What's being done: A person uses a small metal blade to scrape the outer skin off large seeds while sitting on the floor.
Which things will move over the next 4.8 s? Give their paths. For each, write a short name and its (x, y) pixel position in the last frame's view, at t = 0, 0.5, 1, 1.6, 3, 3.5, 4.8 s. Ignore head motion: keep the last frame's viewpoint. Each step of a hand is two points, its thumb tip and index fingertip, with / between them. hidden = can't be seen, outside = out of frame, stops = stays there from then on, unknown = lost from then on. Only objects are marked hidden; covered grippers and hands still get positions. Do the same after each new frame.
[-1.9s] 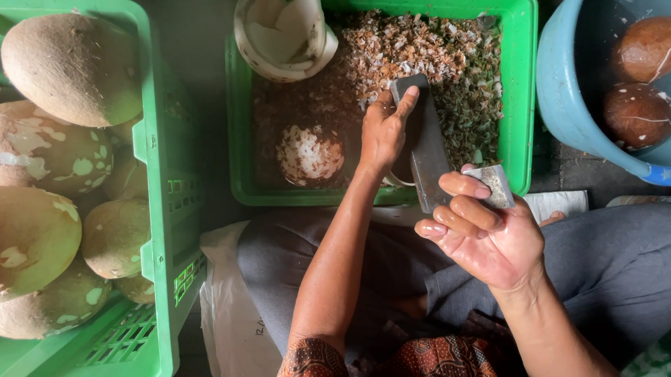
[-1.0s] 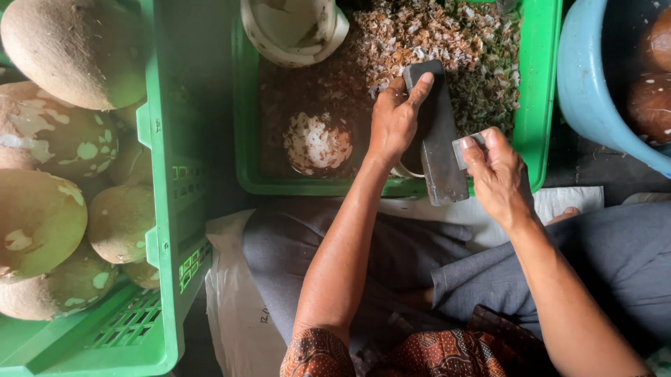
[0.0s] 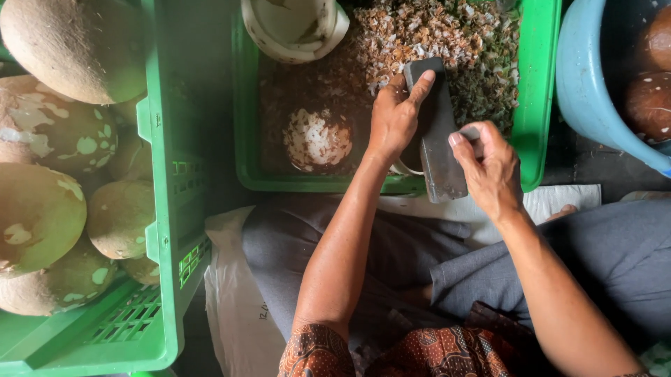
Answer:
small slotted metal blade: (470, 137) (471, 145) (473, 139) (472, 115) (467, 101) (473, 143) (477, 158)
right hand: (454, 139)/(459, 138) (457, 146)/(460, 141) (454, 137)/(463, 124) (455, 113)/(461, 102) (448, 100)/(454, 89) (453, 146)/(463, 132) (459, 159)/(467, 148)

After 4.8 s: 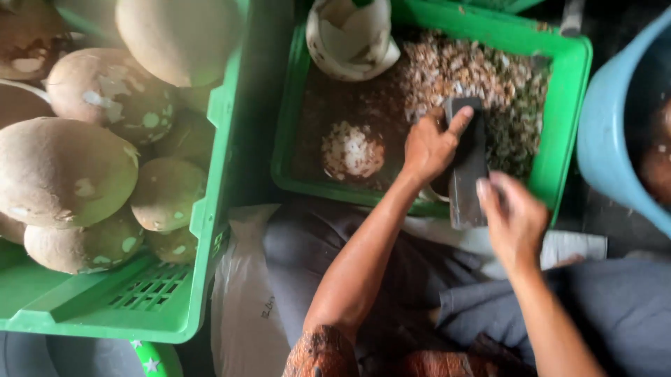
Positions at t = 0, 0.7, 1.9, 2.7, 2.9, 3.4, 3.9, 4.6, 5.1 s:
small slotted metal blade: (495, 193) (499, 199) (487, 146) (650, 128) (624, 137) (546, 161) (484, 173) (488, 154) (491, 167)
right hand: (478, 191)/(485, 182) (486, 199)/(490, 189) (471, 144)/(480, 137) (640, 125)/(636, 120) (604, 147)/(623, 135) (547, 155)/(551, 140) (475, 169)/(481, 157) (471, 151)/(481, 140) (472, 166)/(482, 156)

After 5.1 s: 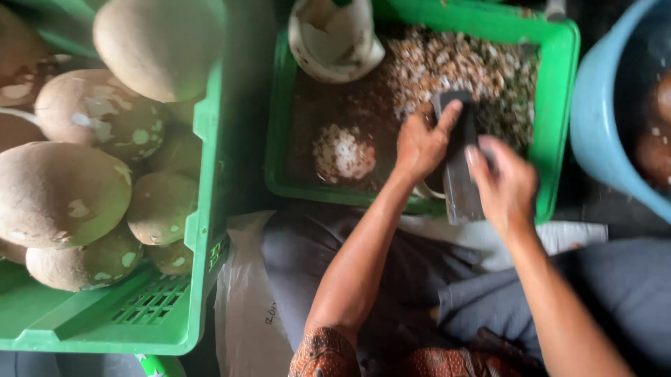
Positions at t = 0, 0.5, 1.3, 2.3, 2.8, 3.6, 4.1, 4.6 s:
small slotted metal blade: (485, 157) (491, 196) (490, 196) (484, 147) (491, 204) (491, 203) (482, 151) (488, 163)
right hand: (466, 157)/(476, 146) (478, 197)/(483, 183) (475, 197)/(480, 183) (465, 145)/(476, 133) (479, 201)/(488, 184) (474, 201)/(487, 182) (465, 149)/(475, 138) (468, 164)/(478, 151)

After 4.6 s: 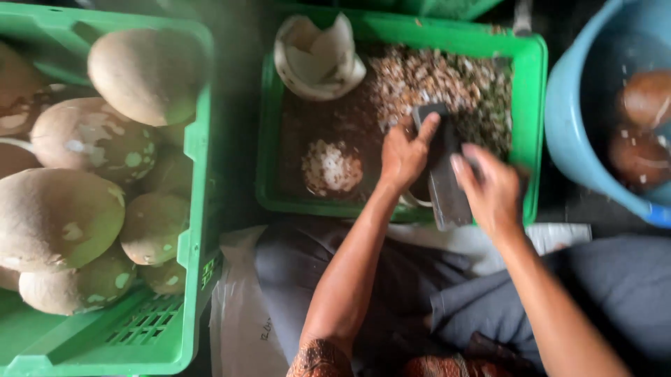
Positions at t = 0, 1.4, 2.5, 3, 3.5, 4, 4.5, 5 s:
small slotted metal blade: (470, 165) (467, 160) (467, 176) (468, 190) (462, 165) (471, 202) (586, 147) (603, 118)
left hand: (438, 114)/(426, 132) (439, 119)/(428, 136) (435, 117)/(425, 135) (439, 119)/(427, 138) (437, 114)/(425, 130) (433, 126)/(421, 140) (435, 122)/(425, 131) (425, 110)/(399, 115)
right hand: (452, 167)/(460, 155) (449, 159)/(459, 147) (448, 176)/(460, 161) (449, 192)/(460, 177) (447, 163)/(458, 151) (456, 200)/(467, 189) (573, 147)/(581, 136) (599, 118)/(593, 119)

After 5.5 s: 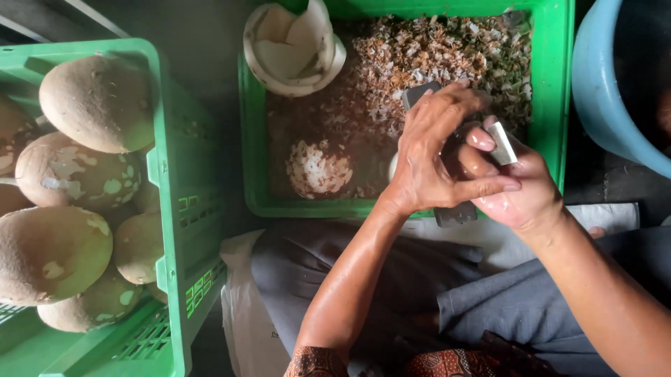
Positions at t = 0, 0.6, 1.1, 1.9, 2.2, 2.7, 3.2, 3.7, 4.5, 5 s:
small slotted metal blade: (500, 143) (475, 137) (469, 134) (468, 137) (470, 143) (445, 126) (420, 111) stops
left hand: (509, 189)/(488, 109) (486, 157)/(470, 113) (480, 155)/(464, 109) (478, 154)/(461, 115) (480, 161)/(466, 121) (464, 145)/(441, 110) (441, 130)/(411, 105) (445, 131)/(413, 102) stops
right hand: (497, 160)/(492, 146) (486, 120)/(460, 130) (492, 117)/(454, 129) (487, 120)/(457, 135) (489, 117)/(458, 125) (490, 120)/(458, 124) (463, 130)/(470, 110) (485, 108)/(481, 114) (509, 89)/(491, 92) (484, 110)/(483, 86)

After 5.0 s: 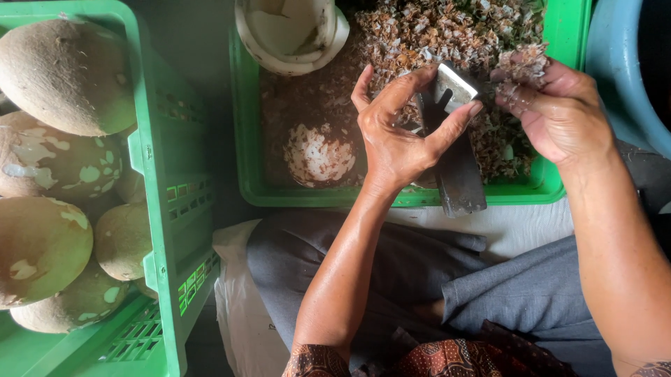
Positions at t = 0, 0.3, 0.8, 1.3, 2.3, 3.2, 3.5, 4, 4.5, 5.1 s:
clump of brown and white shavings: (521, 67) (550, 59) (537, 62) (545, 63) (555, 64) (578, 58) (548, 68) (510, 81) (511, 65) (503, 71)
right hand: (515, 89)/(516, 61) (533, 72)/(539, 62) (565, 52)/(548, 54) (526, 80)/(535, 63) (532, 68)/(541, 61) (552, 49)/(545, 60) (485, 94)/(496, 58) (506, 92)/(504, 73) (534, 74)/(527, 48) (508, 90)/(520, 71)

